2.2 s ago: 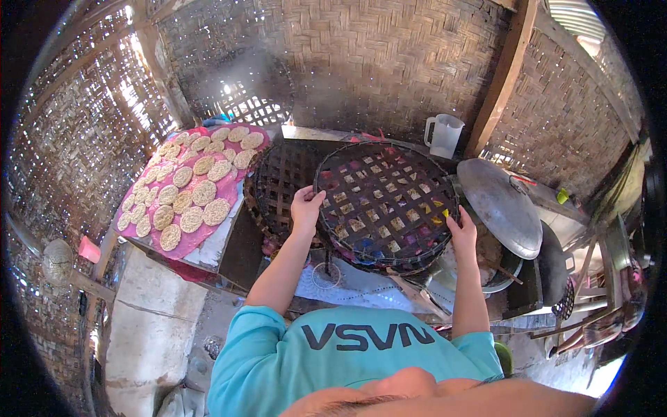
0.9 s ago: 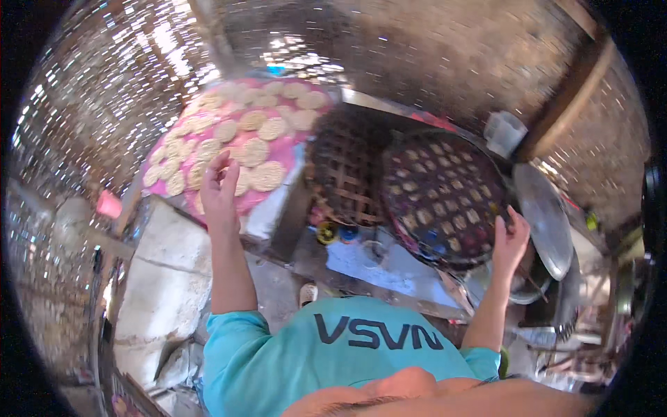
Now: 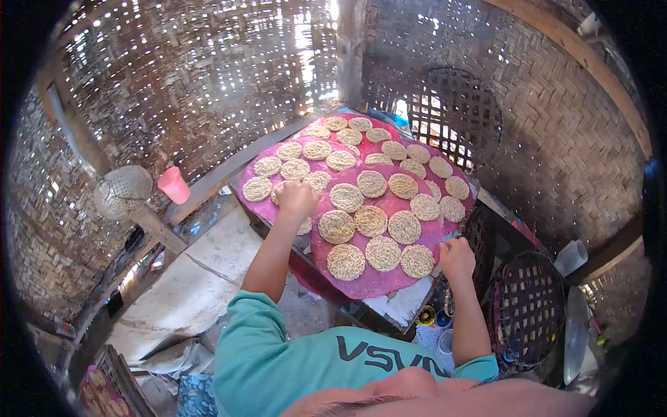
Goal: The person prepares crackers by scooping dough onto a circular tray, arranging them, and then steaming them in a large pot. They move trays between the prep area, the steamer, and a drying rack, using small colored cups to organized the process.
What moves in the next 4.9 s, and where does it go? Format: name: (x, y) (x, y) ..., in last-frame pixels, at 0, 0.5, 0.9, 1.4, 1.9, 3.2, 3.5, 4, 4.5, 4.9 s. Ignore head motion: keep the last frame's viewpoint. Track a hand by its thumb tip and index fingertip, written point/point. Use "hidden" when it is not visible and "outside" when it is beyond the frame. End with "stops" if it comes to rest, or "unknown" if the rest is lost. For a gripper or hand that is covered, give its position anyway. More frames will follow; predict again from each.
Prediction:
pink mesh mat with round crackers: (375, 229) (378, 226) (381, 224) (499, 249) (529, 300) stops
small yellow cup: (425, 314) (425, 314) (425, 314) (425, 314) (425, 314) (425, 314) (425, 314) (425, 314) (425, 326) (424, 336)
left hand: (321, 195)/(305, 192) (326, 194)/(317, 195) (340, 168)/(333, 169) (474, 166)/(469, 159) (518, 247)/(513, 245) (495, 312)/(496, 280) (491, 310)/(492, 280) (449, 335)/(441, 327) (418, 319)/(426, 302) (411, 342)/(427, 320)
right hand: (442, 245)/(449, 245) (434, 241)/(439, 239) (440, 227)/(438, 217) (547, 254)/(546, 240) (551, 334)/(557, 322) (563, 286)/(563, 287) (560, 288)/(561, 289) (572, 311)/(575, 306) (542, 357)/(546, 351) (497, 365)/(503, 355)

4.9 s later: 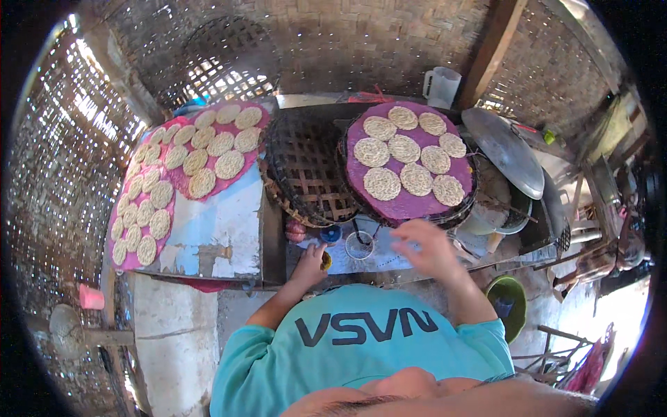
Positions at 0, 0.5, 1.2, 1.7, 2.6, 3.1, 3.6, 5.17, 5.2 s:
small yellow cup: (325, 261) (402, 207) (477, 157) (471, 133) (379, 99) (355, 143) (352, 125) stops
left hand: (326, 273)/(323, 244) (393, 231)/(404, 175) (424, 227)/(433, 182) (413, 231)/(418, 173) (314, 257)/(303, 239) (311, 257)/(305, 242) (310, 259)/(307, 245) (301, 257)/(297, 246) (301, 256)/(297, 244)
right hand: (397, 248)/(397, 233) (394, 232)/(411, 174) (465, 166)/(479, 139) (459, 143)/(469, 121) (374, 111)/(388, 91) (354, 159)/(356, 133) (344, 139)/(357, 117) (482, 159)/(483, 160) (482, 167)/(483, 169)

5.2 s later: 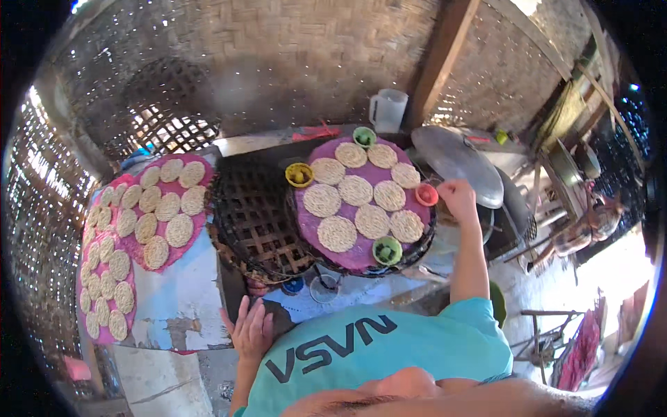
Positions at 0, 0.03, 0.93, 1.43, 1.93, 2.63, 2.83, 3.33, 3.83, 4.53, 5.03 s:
small red cup: (426, 195) (426, 195) (426, 195) (426, 195) (431, 198) (449, 195) (446, 196) (429, 196) (431, 202) (436, 206) (435, 205)
left hand: (269, 316)/(263, 307) (268, 316)/(262, 306) (253, 317)/(242, 305) unknown
right hand: (440, 186)/(442, 186) (441, 194)/(443, 194) (426, 215)/(433, 218) (432, 217)/(434, 220) (431, 201)/(447, 189) (439, 194)/(456, 181) (437, 196)/(454, 182) (420, 202)/(442, 179) (415, 200)/(428, 175) (433, 221)/(443, 201) (434, 226)/(443, 205)

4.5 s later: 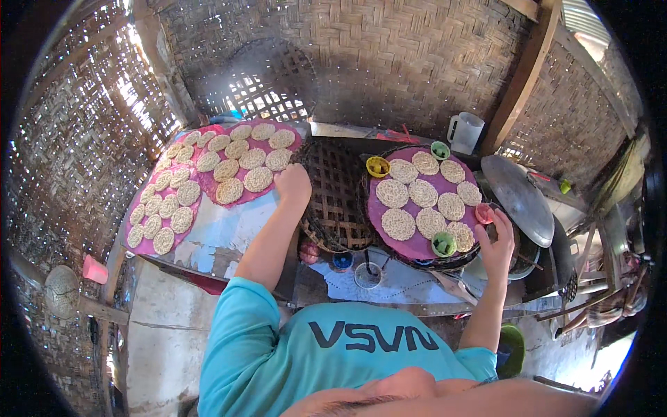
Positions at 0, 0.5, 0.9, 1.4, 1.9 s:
dark woven bamboo tray: (336, 195) (337, 194) (339, 194) (334, 136) (444, 156)
left hand: (300, 174)/(297, 173) (304, 170)/(303, 173) (314, 174)/(305, 168) (300, 121)/(297, 106) (407, 214)/(420, 211)
right hand: (480, 229)/(492, 212) (480, 233)/(491, 216) (481, 239)/(492, 224) (483, 237)/(493, 222) (537, 200)/(524, 183)

